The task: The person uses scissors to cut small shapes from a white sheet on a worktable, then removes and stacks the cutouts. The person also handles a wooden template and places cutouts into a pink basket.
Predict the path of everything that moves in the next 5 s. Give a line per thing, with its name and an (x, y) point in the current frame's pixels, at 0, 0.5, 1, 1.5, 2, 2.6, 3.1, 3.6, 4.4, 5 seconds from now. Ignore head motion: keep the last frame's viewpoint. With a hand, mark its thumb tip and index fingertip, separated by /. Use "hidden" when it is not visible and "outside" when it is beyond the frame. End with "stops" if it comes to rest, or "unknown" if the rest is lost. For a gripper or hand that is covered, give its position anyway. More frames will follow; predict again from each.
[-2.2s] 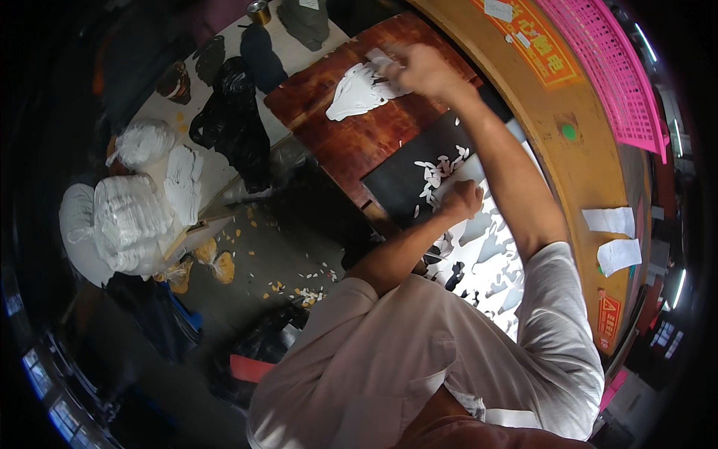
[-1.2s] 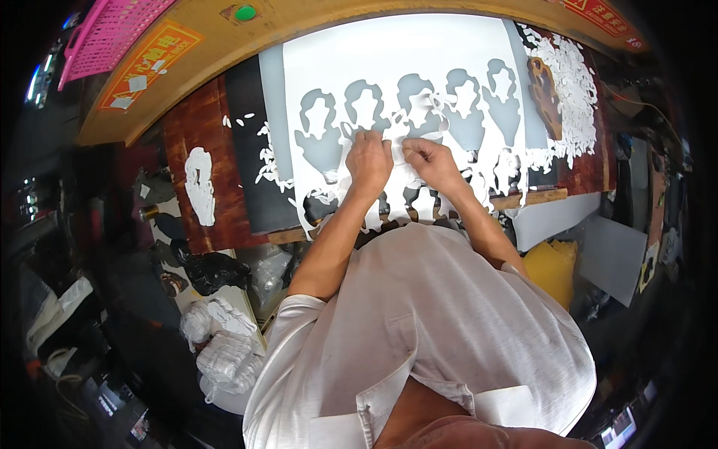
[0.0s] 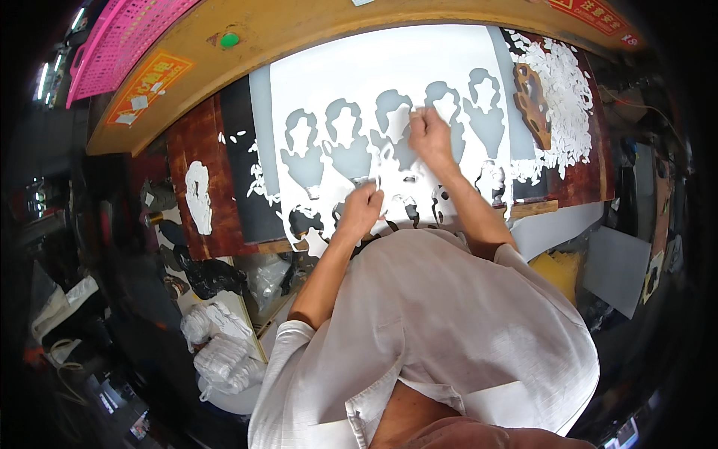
white openwork cutout: (397, 166) (396, 164) (389, 157) (355, 175) (309, 173) (215, 196) (202, 192) stops
left hand: (380, 188)/(379, 197) (378, 190)/(375, 177) (370, 154)/(367, 173) (334, 171)/(353, 176) (298, 189)/(312, 199) (205, 225)/(200, 211) (204, 216)/(195, 213) (202, 211)/(203, 211) (261, 200)/(251, 185) (299, 209)/(291, 204)
right hand: (407, 125)/(404, 126) (419, 112)/(419, 105) (389, 147)/(377, 140) (354, 161)/(341, 156) (306, 146)/(301, 141) (213, 147)/(216, 132) (236, 169)/(240, 164) (271, 172)/(272, 170) (322, 193)/(319, 186) (409, 121)/(410, 105)

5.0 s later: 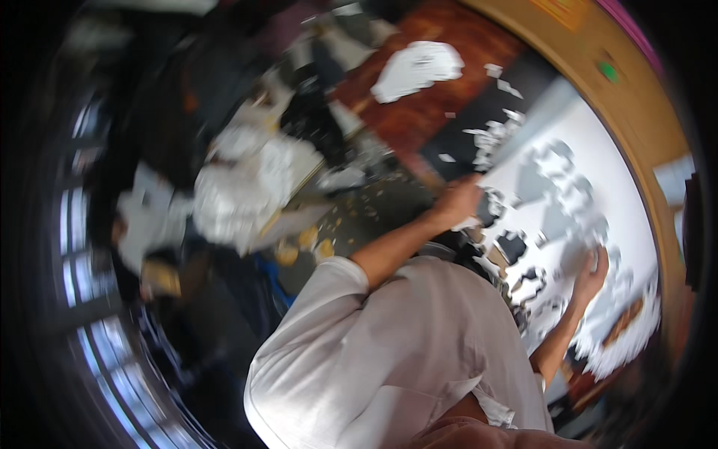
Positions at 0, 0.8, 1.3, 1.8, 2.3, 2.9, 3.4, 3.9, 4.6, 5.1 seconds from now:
left hand: (480, 191)/(478, 179) (441, 228)/(440, 214) (385, 233)/(383, 225) (220, 281)/(248, 282) (133, 361)/(159, 365) (126, 334)/(144, 339) (277, 212)/(283, 219) (402, 202)/(404, 205) (435, 181)/(433, 176) (436, 183)/(436, 180)
right hand: (588, 246)/(597, 239) (572, 201)/(581, 186) (578, 200)/(587, 187) (549, 159)/(553, 149) (427, 138)/(430, 133) (344, 186)/(345, 180) (381, 211)/(384, 205) (564, 271)/(573, 266) (574, 303)/(583, 300) (573, 304)/(582, 300)

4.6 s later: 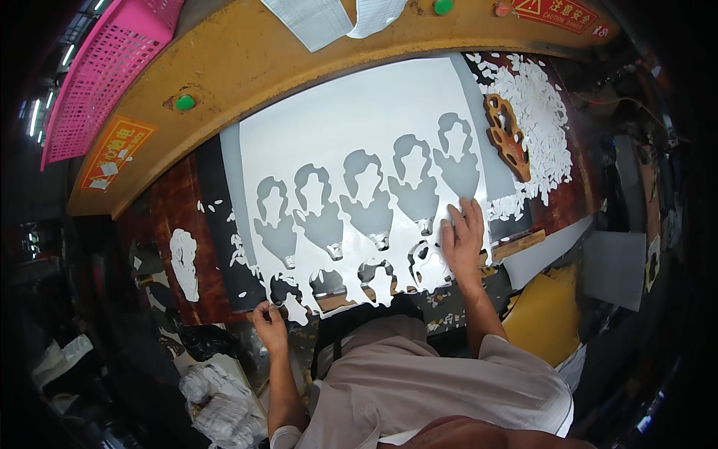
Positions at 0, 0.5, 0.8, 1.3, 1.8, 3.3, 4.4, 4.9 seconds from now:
left hand: (271, 306)/(268, 304) (270, 308)/(270, 305) (271, 308)/(271, 306) (267, 312)/(269, 310) (298, 344)/(301, 350) (315, 345)/(314, 349) (312, 345)/(312, 343) (287, 362)/(284, 354)
right hand: (449, 223)/(453, 208) (450, 224)/(453, 209) (450, 224)/(454, 208) (452, 223)/(455, 207) (455, 221)/(458, 205) (453, 220)/(457, 204) (460, 222)/(463, 206) (345, 191)/(344, 177)

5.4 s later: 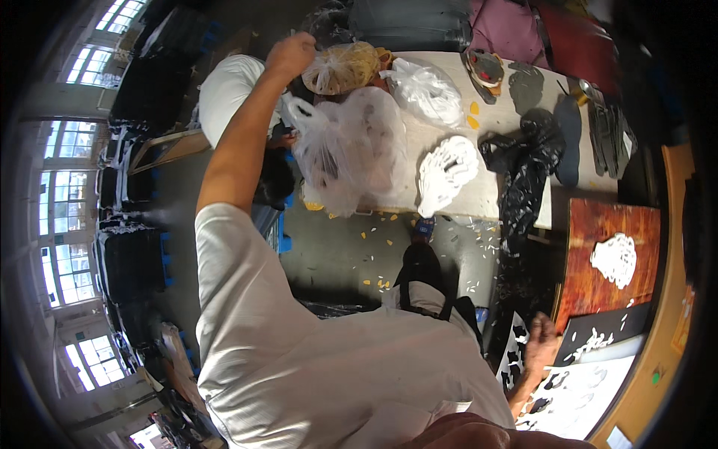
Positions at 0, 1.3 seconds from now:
clear bag of yellow pieces: (342, 67) (443, 40)
left hand: (313, 47)/(312, 38) outside
right hand: (537, 322)/(538, 317) (522, 17)/outside

